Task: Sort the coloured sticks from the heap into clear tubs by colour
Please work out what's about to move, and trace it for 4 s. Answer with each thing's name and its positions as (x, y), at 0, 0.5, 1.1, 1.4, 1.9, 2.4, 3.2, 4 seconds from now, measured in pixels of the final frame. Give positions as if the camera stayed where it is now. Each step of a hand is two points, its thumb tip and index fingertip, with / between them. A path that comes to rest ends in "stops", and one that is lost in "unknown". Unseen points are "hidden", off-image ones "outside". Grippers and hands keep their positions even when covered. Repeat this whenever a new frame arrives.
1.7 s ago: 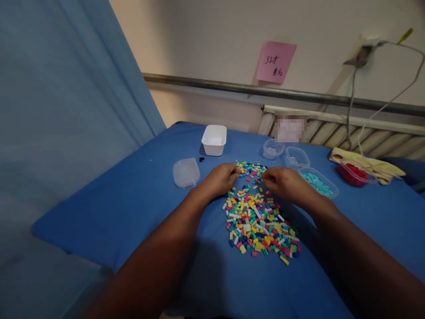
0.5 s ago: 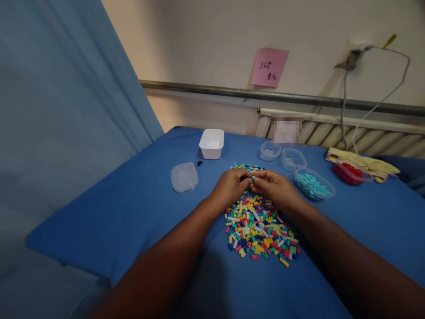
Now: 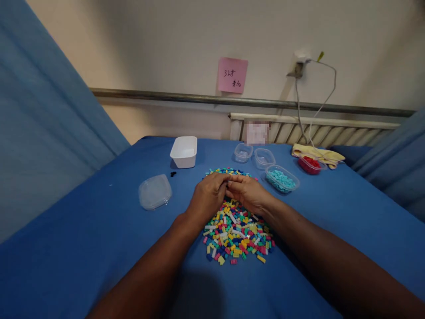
few light blue sticks: (231, 181) (234, 175) (281, 172) hidden hidden hidden hidden hidden
left hand: (225, 183)/(233, 180) (219, 178)/(225, 173) (210, 177)/(213, 170) (222, 179)/(223, 177) (197, 165)/(206, 166) (208, 170)/(214, 182) (202, 166)/(209, 176) (203, 166)/(210, 177)
right hand: (224, 184)/(222, 180) (234, 178)/(233, 175) (289, 175)/(282, 175) (250, 174)/(244, 171) (209, 188)/(209, 177) (235, 200)/(234, 184) (260, 194)/(252, 184) (253, 182)/(250, 182)

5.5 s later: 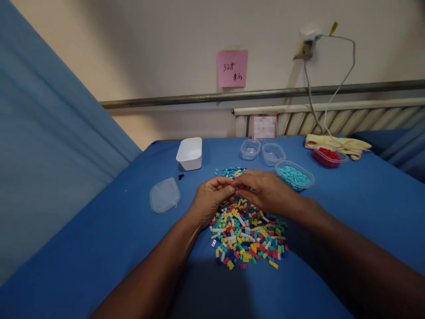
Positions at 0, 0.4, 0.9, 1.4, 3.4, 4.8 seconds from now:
left hand: (237, 187)/(234, 184) (230, 195)/(240, 190) (208, 176)/(212, 171) (209, 177)/(214, 172) (227, 188)/(232, 187) (227, 189)/(228, 191)
right hand: (238, 194)/(231, 190) (293, 172)/(292, 174) (243, 185)/(232, 184) (247, 184)/(239, 183) (290, 166)/(285, 166) (263, 201)/(261, 207)

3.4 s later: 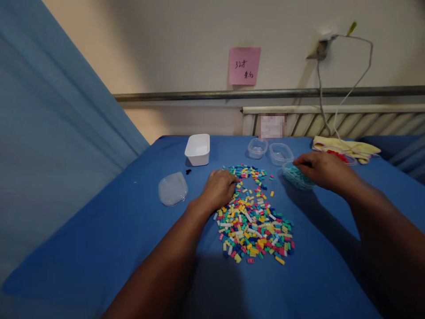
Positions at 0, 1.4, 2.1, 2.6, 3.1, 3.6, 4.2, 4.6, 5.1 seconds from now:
left hand: (232, 185)/(236, 184) (232, 186)/(232, 188) (293, 162)/(296, 161) (297, 166)/(302, 168) (248, 180)/(257, 177) (265, 188)/(263, 174) (211, 185)/(217, 181) (216, 188)/(227, 187) (217, 190)/(228, 191)
right hand: (296, 166)/(290, 166) (269, 198)/(266, 205) (268, 193)/(268, 201) (268, 194)/(269, 201) (264, 191)/(260, 180) (265, 190)/(261, 176) (268, 195)/(260, 191) (271, 194)/(263, 193) (274, 189)/(266, 190)

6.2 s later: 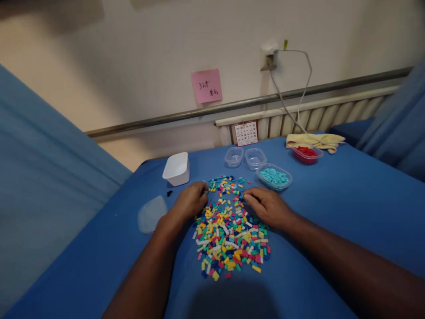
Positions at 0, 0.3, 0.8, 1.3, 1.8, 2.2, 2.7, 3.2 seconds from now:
left hand: (205, 195)/(209, 193) (236, 182)/(240, 179) (232, 164)/(233, 164) (203, 191)/(209, 190) (221, 182)/(221, 184) (260, 162)/(262, 162) (223, 179)/(225, 173) (226, 191)/(224, 182)

